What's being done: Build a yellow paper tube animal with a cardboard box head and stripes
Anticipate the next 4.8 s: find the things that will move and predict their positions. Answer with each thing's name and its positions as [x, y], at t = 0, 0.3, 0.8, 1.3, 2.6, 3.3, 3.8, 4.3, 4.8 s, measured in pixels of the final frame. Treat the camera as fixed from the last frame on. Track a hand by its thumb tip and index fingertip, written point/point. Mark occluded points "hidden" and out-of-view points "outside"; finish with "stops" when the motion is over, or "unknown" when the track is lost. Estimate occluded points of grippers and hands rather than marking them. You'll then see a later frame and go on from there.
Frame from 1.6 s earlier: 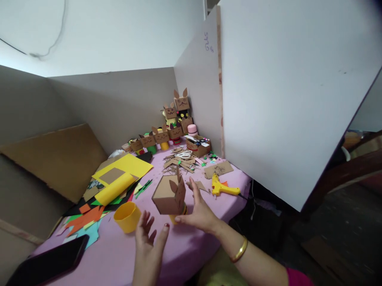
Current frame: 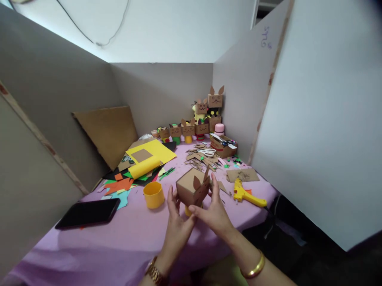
cardboard box animal head with yellow tube leg: [193, 191] [192, 193] [195, 194] [195, 193] [200, 194] [196, 196] [197, 195] stops
short striped yellow paper ring: [153, 195] [153, 195] [153, 195] [153, 195] [153, 195] [148, 197] [165, 208] [162, 202] [150, 208]
left hand: [195, 208]/[170, 187] [196, 216]/[174, 193] [196, 215]/[178, 189] unknown
right hand: [190, 208]/[213, 175] [202, 195]/[216, 172] [206, 211]/[209, 191] [200, 215]/[214, 191] [206, 202]/[209, 175] [206, 205]/[210, 174] [204, 208]/[208, 179] [205, 208]/[208, 179] [207, 210]/[211, 184]

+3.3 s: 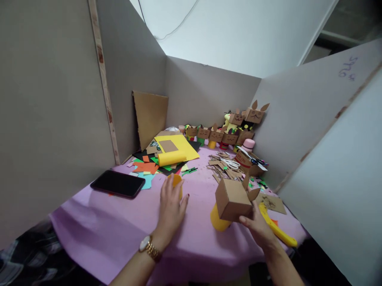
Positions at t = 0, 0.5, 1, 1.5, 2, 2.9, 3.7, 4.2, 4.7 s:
short striped yellow paper ring: [177, 186] [192, 203] [192, 196] [182, 198] [179, 194] [182, 204] stops
long yellow paper tube: [173, 158] [173, 158] [173, 158] [173, 158] [173, 158] [172, 157] [192, 223] [212, 247] [201, 253]
left hand: [187, 196]/[185, 182] [190, 206]/[193, 208] [189, 201]/[190, 203] [181, 192]/[180, 187] [174, 197]/[175, 199] [163, 156]/[159, 155] [171, 221]/[164, 219] unknown
right hand: [242, 217]/[243, 186] [237, 219]/[239, 190] [237, 219]/[238, 191] [236, 222]/[240, 196] [238, 219]/[242, 192] [243, 225]/[246, 198] [266, 272]/[261, 230] [245, 273]/[243, 274] [240, 281]/[236, 274]

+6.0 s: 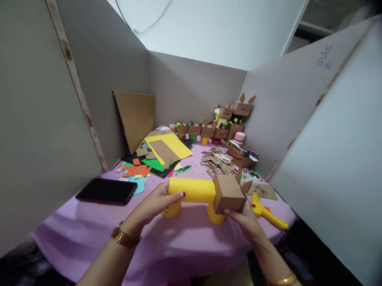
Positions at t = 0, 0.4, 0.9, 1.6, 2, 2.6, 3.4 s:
left hand: [188, 194]/[191, 187] [185, 182]/[188, 184] [181, 179]/[180, 185] [177, 183]/[179, 183] [178, 183]/[180, 181] [184, 195]/[173, 176] [175, 188]/[176, 189]
right hand: [224, 209]/[236, 181] [224, 208]/[233, 183] [223, 207]/[230, 184] [223, 207]/[231, 185] [223, 208]/[231, 186] [224, 208]/[231, 188] [223, 208]/[229, 188]

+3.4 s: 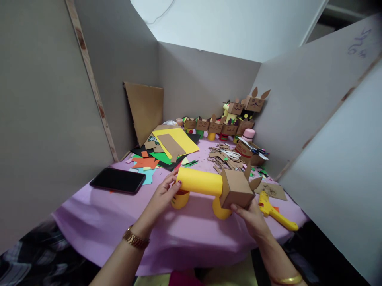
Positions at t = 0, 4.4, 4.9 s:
cardboard box animal head with yellow tube leg: [235, 191] [226, 190] [223, 185]
right hand: [231, 204]/[237, 185] [244, 208]/[246, 196] [261, 203]/[258, 195]

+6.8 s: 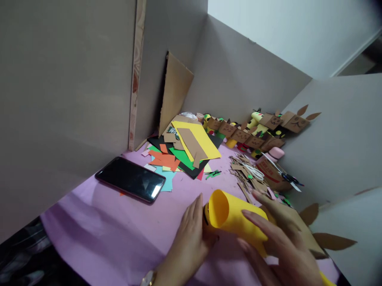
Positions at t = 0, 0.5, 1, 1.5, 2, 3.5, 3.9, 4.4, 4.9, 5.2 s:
short striped yellow paper ring: hidden [202, 220] [202, 220] [202, 220] [207, 218] [238, 229] [238, 229] [232, 229] stops
long yellow paper tube: [238, 218] [235, 211] [235, 211] [239, 206] [231, 204] [247, 206] [240, 206] [238, 208] [237, 206] [236, 205]
right hand: [248, 237]/[244, 220] [334, 265]/[354, 241] unknown

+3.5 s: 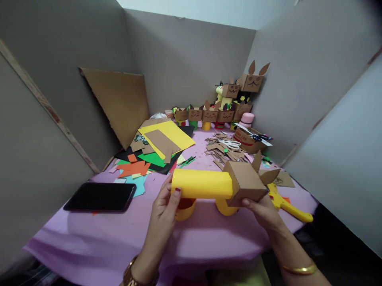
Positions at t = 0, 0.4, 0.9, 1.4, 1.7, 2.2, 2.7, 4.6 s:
cardboard box animal head with yellow tube leg: [243, 187] [239, 183] [240, 184] [238, 184] [239, 185] [239, 187] [234, 186] [248, 181]
long yellow paper tube: [202, 184] [199, 187] [201, 188] [198, 187] [198, 186] [203, 189] [191, 185] [182, 185]
left hand: [180, 187]/[184, 179] [177, 191]/[180, 180] [187, 208]/[182, 193] [179, 207]/[181, 207] [182, 207]/[182, 202] [188, 215]/[174, 188] [168, 206]/[173, 203] [161, 202]/[160, 197]
right hand: [240, 199]/[241, 183] [238, 198]/[239, 175] [237, 200]/[236, 183] [237, 199]/[234, 181] [237, 199]/[234, 180] [239, 200]/[237, 186] [237, 199]/[235, 183] [265, 188]/[258, 174]

